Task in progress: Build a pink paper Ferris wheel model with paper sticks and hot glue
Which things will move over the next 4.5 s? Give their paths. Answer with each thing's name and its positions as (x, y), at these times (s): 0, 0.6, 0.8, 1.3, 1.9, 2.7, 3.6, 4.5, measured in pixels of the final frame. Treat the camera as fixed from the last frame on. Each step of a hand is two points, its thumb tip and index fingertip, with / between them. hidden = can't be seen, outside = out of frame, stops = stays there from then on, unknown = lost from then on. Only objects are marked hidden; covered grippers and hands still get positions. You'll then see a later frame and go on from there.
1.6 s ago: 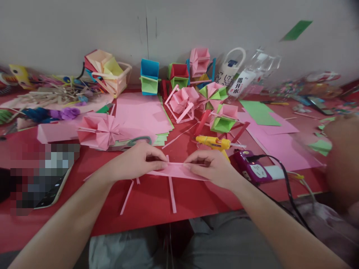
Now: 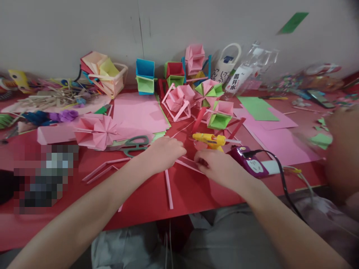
left hand: (170, 154)/(176, 158) (173, 150)/(176, 156) (174, 149)/(176, 155) (173, 154)/(175, 159) (171, 159)/(174, 162) (174, 161)/(176, 164) (175, 162)/(177, 165) (173, 153)/(178, 157)
right hand: (202, 164)/(198, 166) (197, 159)/(193, 161) (197, 160)/(194, 161) (196, 159)/(194, 162) (197, 167)/(193, 168) (189, 175)/(180, 161) (194, 174)/(180, 161) (207, 160)/(203, 163)

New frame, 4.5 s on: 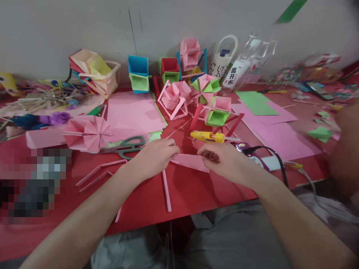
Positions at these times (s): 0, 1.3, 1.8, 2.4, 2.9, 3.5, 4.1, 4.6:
pink folded paper strip: (183, 160) (185, 158) (180, 150) (179, 149) (180, 149) (180, 152) (180, 151) (179, 154)
left hand: (170, 153)/(175, 157) (171, 155)/(183, 155) (169, 148)/(172, 147) (167, 146)/(171, 145) (167, 146)/(171, 144) (171, 148)/(172, 147) (171, 149)/(172, 146) (172, 152)/(174, 154)
right hand: (205, 159)/(201, 162) (198, 149)/(197, 154) (195, 144)/(194, 144) (194, 146)/(192, 143) (194, 147)/(193, 143) (193, 149)/(193, 147) (192, 147)/(191, 146) (190, 152)/(190, 149)

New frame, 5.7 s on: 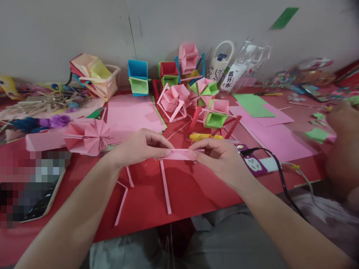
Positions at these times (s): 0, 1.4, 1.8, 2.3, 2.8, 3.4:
pink folded paper strip: (178, 154) (178, 153) (178, 153) (178, 155) (182, 165) (181, 174)
left hand: (172, 154)/(174, 152) (172, 155)/(177, 152) (174, 157)/(176, 152) (176, 160)/(177, 162) (185, 169)/(181, 167) (180, 166)/(177, 150)
right hand: (189, 154)/(189, 152) (189, 152)/(189, 149) (190, 150)/(190, 148) (189, 152)/(189, 148) (187, 148)/(188, 151) (174, 158)/(180, 164)

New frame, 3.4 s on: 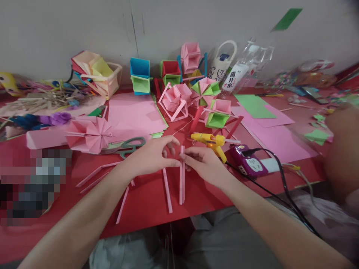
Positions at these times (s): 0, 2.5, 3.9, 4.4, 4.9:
yellow hot glue gun: (211, 141) (217, 158) (206, 176) (205, 173) (205, 169)
left hand: (181, 165)/(179, 149) (179, 202)/(180, 151) stops
right hand: (176, 157)/(181, 163) (214, 169)/(214, 166) (210, 188)/(213, 187) (207, 184)/(218, 184) (208, 181)/(213, 180)

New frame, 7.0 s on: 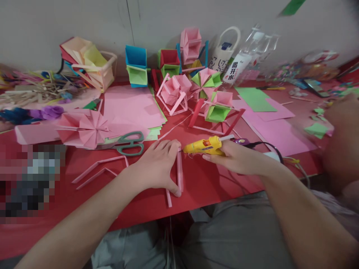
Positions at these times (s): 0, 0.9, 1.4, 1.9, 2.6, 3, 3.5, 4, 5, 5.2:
yellow hot glue gun: (205, 146) (206, 138) (211, 134) stops
left hand: (179, 196)/(180, 147) (179, 196)/(181, 147) (179, 196)/(182, 148) (179, 196)/(182, 148) (181, 193)/(181, 149) (181, 193)/(180, 148) (178, 195)/(181, 146) (181, 194)/(183, 149) (185, 195)/(186, 151) (185, 195)/(186, 151)
right hand: (203, 156)/(207, 159) (202, 148)/(202, 148) (206, 145)/(214, 146) (217, 155)/(235, 157) (191, 179)/(173, 173) (192, 178)/(176, 173) (194, 181)/(179, 177) (196, 183)/(181, 172) (202, 182)/(182, 170) (201, 182)/(183, 171)

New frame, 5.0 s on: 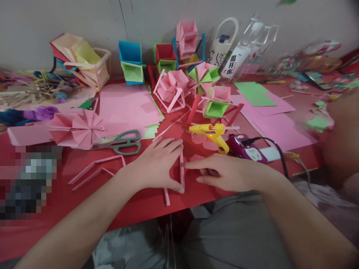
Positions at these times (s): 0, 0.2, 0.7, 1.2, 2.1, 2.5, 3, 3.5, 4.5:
pink folded paper strip: (182, 166) (182, 166) (182, 166) (184, 166) (188, 165) (193, 161) (191, 157) (184, 157) (180, 161)
left hand: (183, 193)/(184, 148) (183, 193)/(184, 148) (183, 193)/(184, 148) (183, 191)/(184, 146) (187, 182)/(183, 150) (188, 179)/(183, 152) (181, 164)/(179, 151) (178, 164)/(177, 150) (186, 172)/(177, 144)
right hand: (200, 180)/(180, 167) (200, 180)/(181, 169) (200, 180)/(182, 169) (202, 181)/(184, 169) (191, 166)/(194, 170) (195, 162)/(202, 169) (195, 156)/(201, 162) (188, 156)/(192, 161) (186, 155)/(194, 161)

